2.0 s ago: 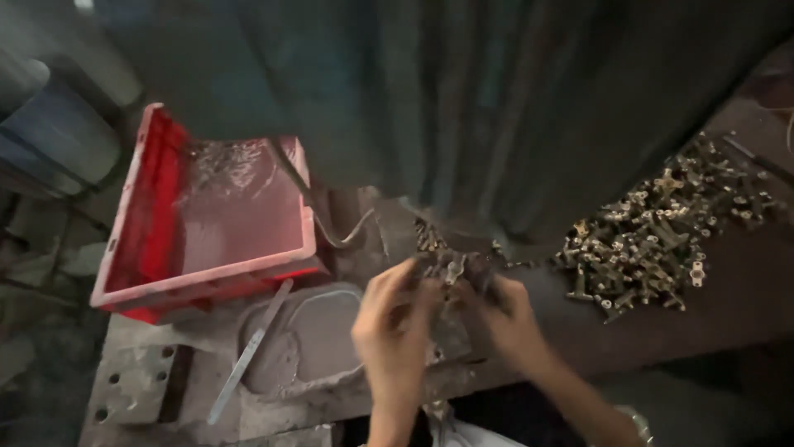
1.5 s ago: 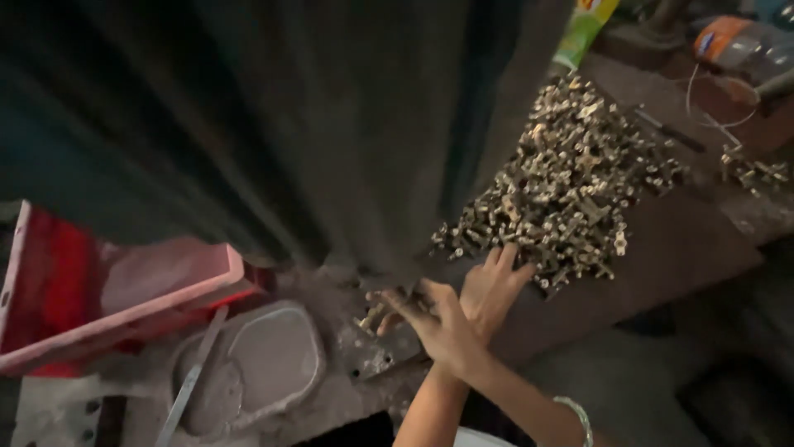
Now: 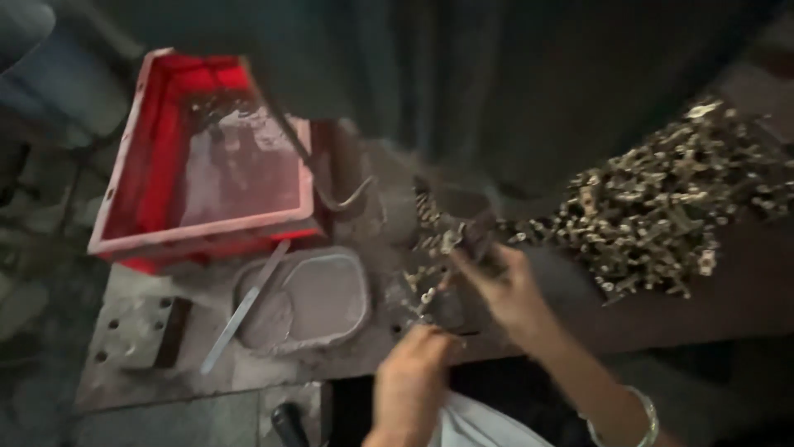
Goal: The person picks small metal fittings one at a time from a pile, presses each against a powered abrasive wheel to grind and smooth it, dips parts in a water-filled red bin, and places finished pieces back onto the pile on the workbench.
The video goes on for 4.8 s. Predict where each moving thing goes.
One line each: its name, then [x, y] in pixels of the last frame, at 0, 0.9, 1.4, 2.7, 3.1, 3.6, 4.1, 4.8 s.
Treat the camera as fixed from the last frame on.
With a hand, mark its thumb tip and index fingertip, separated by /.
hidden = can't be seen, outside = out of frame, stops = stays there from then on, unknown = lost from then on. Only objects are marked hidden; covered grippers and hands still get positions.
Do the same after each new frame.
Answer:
dark gripping tool: [479, 241] [470, 239] [478, 243] [480, 250] [482, 293] [456, 296] [489, 247] [482, 263]
small metal fitting: [449, 241] [452, 235] [458, 239] [453, 246] [459, 287] [289, 187] hidden hidden
small metal fitting: [429, 296] [429, 296] [429, 296] [429, 296] [429, 296] [429, 296] [448, 237] [490, 242]
left hand: [446, 357]/[454, 346] [386, 335]/[385, 326] [434, 333]/[422, 327] [417, 285]/[397, 251] [416, 307]/[420, 276] [280, 266]/[283, 245] [453, 263]/[445, 232] [462, 256]/[452, 230]
right hand: [454, 259]/[446, 254] [453, 254]/[440, 246] [460, 256]/[448, 250] [459, 264]/[448, 262] [466, 302]/[458, 281] [481, 331]/[465, 323] [468, 265]/[461, 262] [469, 267]/[461, 263]

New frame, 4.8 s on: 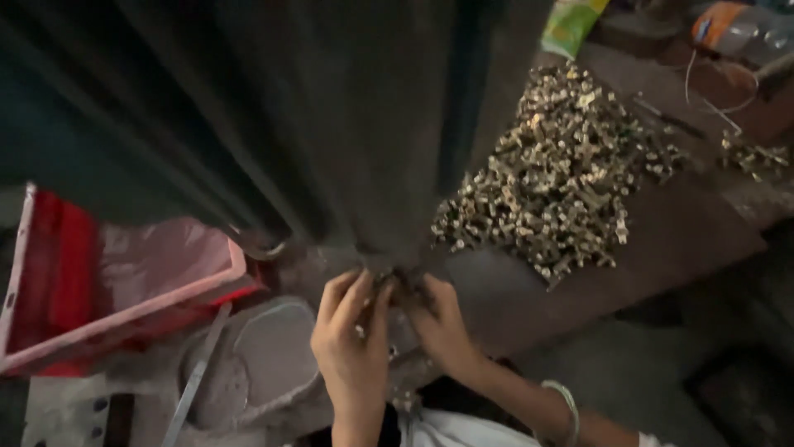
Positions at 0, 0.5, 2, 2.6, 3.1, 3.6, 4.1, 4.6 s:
dark gripping tool: [414, 287] [403, 277] [406, 263] [410, 262] [405, 266] [406, 276] stops
T-shaped brass piece: [354, 320] [354, 320] [354, 320] [354, 320] [354, 320] [354, 320] [355, 312] [367, 344]
small metal fitting: [385, 281] [393, 265] [389, 289] [355, 288] [324, 303] [335, 307] [345, 295] [352, 293]
left hand: [385, 289]/[371, 266] [456, 281]/[445, 263] [385, 352]/[383, 327] [323, 388]/[323, 369] [305, 372]/[301, 360] [377, 380]/[370, 370] [353, 335]/[341, 314] [365, 363]/[351, 341]
right hand: [402, 293]/[395, 291] [383, 289]/[401, 284] [401, 287]/[381, 283] [404, 279]/[396, 272] [396, 290]/[383, 289] [392, 291]/[382, 291] [396, 283]/[384, 278] [399, 291]/[386, 289]

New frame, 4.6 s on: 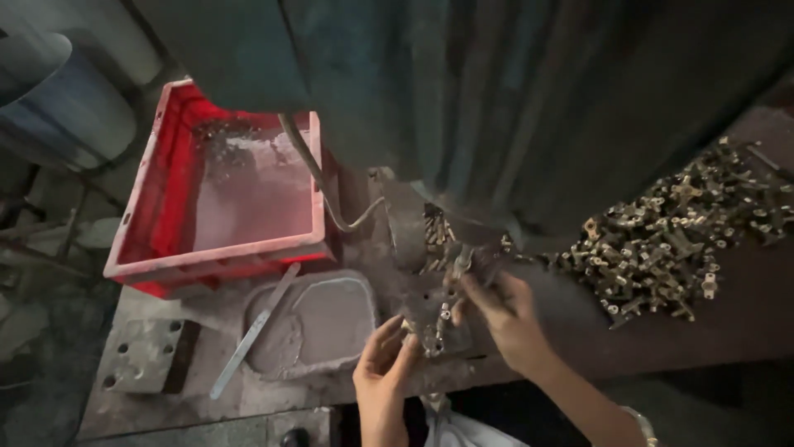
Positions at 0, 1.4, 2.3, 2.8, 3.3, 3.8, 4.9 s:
dark gripping tool: [483, 266] [481, 384] [486, 272] [488, 289] [488, 265] [486, 261] [476, 261]
T-shaped brass piece: [414, 329] [420, 310] stops
small metal fitting: [462, 261] [420, 401] hidden hidden hidden hidden hidden
small metal fitting: [443, 317] [443, 317] [462, 270] [462, 273] [463, 275] [460, 266] [455, 258]
small metal fitting: hidden hidden hidden hidden [487, 369] [440, 312] [432, 326]
left hand: [413, 345]/[402, 321] [391, 408]/[399, 393] [421, 286]/[419, 267] [508, 280]/[513, 269] [494, 371]/[495, 359] [445, 345]/[450, 320] [348, 337]/[348, 326]
right hand: [468, 281]/[454, 277] [488, 409]/[498, 397] [469, 284]/[465, 293] [462, 279]/[482, 260] [472, 278]/[456, 278] [471, 281]/[455, 278] [461, 275]/[450, 273]

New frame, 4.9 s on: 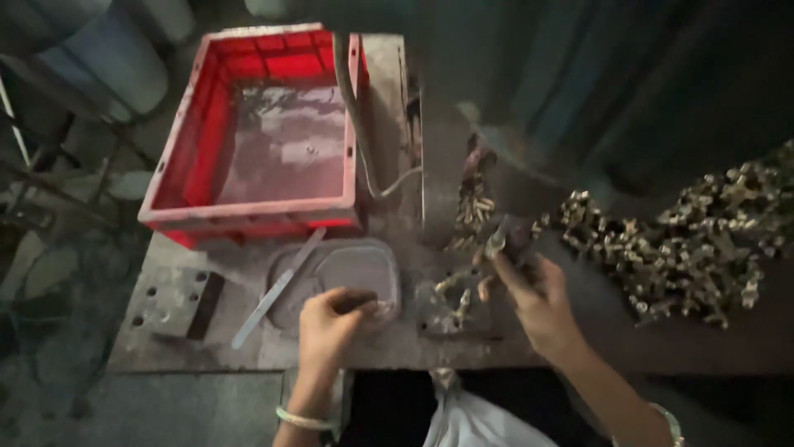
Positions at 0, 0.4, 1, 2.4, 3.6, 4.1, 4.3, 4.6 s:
dark gripping tool: [516, 245] [517, 247] [515, 246] [516, 278] [515, 258] [509, 280] [501, 284] [527, 248]
small metal fitting: [496, 238] [497, 241] [495, 236] [493, 272] hidden hidden hidden hidden
small metal fitting: [463, 304] [463, 304] [463, 304] [463, 304] [494, 240] [490, 252] stops
left hand: [373, 306]/[372, 296] [447, 349]/[442, 340] [441, 310]/[438, 291] [467, 296]/[478, 265] [491, 257]/[466, 225] [548, 283]/[555, 266] [550, 268]/[559, 255] [534, 373]/[536, 367]
right hand: [499, 257]/[486, 254] [498, 258]/[485, 256] [498, 255]/[485, 255] [499, 290]/[491, 285] [495, 280]/[486, 269] [491, 266]/[515, 244] [487, 275]/[487, 261] [511, 263]/[508, 248]

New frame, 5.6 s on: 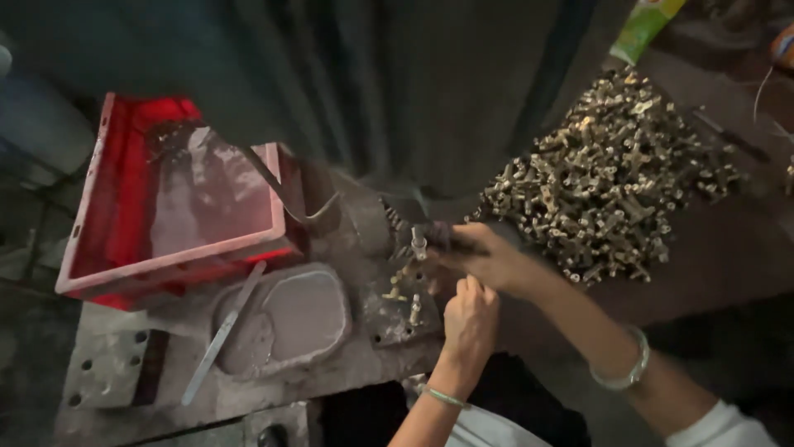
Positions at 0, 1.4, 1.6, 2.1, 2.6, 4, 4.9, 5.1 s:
dark gripping tool: [447, 238] [441, 240] [440, 236] [443, 240] [441, 241] [427, 289] [451, 271] [454, 266]
T-shaped brass piece: [396, 289] [396, 289] [396, 289] [397, 279] [394, 321] [392, 291] stops
left hand: [481, 304]/[481, 290] [405, 348]/[398, 335] [412, 339]/[403, 330] [395, 292]/[382, 277] [382, 329]/[374, 307] [376, 312]/[372, 296] [515, 259]/[530, 230] [513, 252]/[521, 238]
right hand: [434, 264]/[421, 258] [427, 252]/[415, 249] [427, 251]/[416, 251] [426, 255]/[416, 254] [427, 255]/[415, 254] [439, 311]/[429, 298] [429, 263]/[421, 258] [432, 264]/[428, 256]

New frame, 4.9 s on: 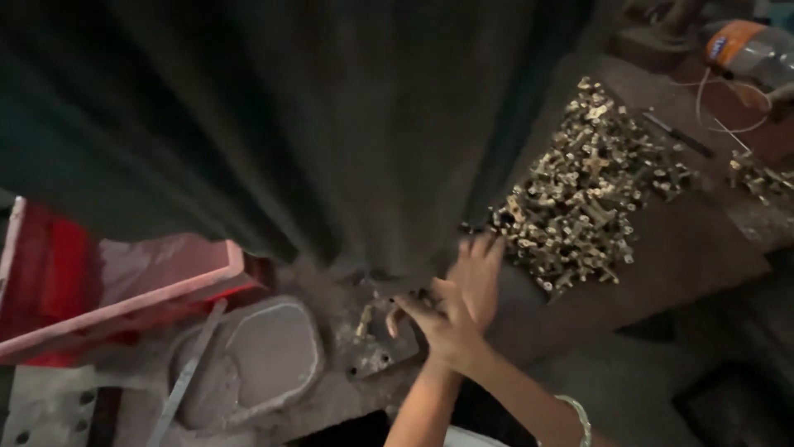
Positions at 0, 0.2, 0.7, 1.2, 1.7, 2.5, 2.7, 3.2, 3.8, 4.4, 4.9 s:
dark gripping tool: [422, 299] [425, 292] [414, 268] [418, 253] [416, 262] [416, 266] [408, 258] [408, 264] [409, 269] stops
T-shaped brass piece: [365, 323] [365, 323] [365, 323] [365, 323] [365, 323] [365, 323] [365, 323] [365, 323] [365, 323] [369, 341] [372, 355]
small metal fitting: hidden hidden [459, 342] [419, 335] [416, 332] [375, 338] stops
left hand: [485, 276]/[497, 246] [482, 269]/[489, 255] [468, 350]/[460, 336] [424, 366]/[429, 332] [412, 372]/[421, 336] [431, 378]/[439, 362] [285, 376]/[288, 356] [291, 373]/[292, 364] [378, 369]/[367, 360] [358, 330]/[354, 314] [362, 366]/[348, 342]

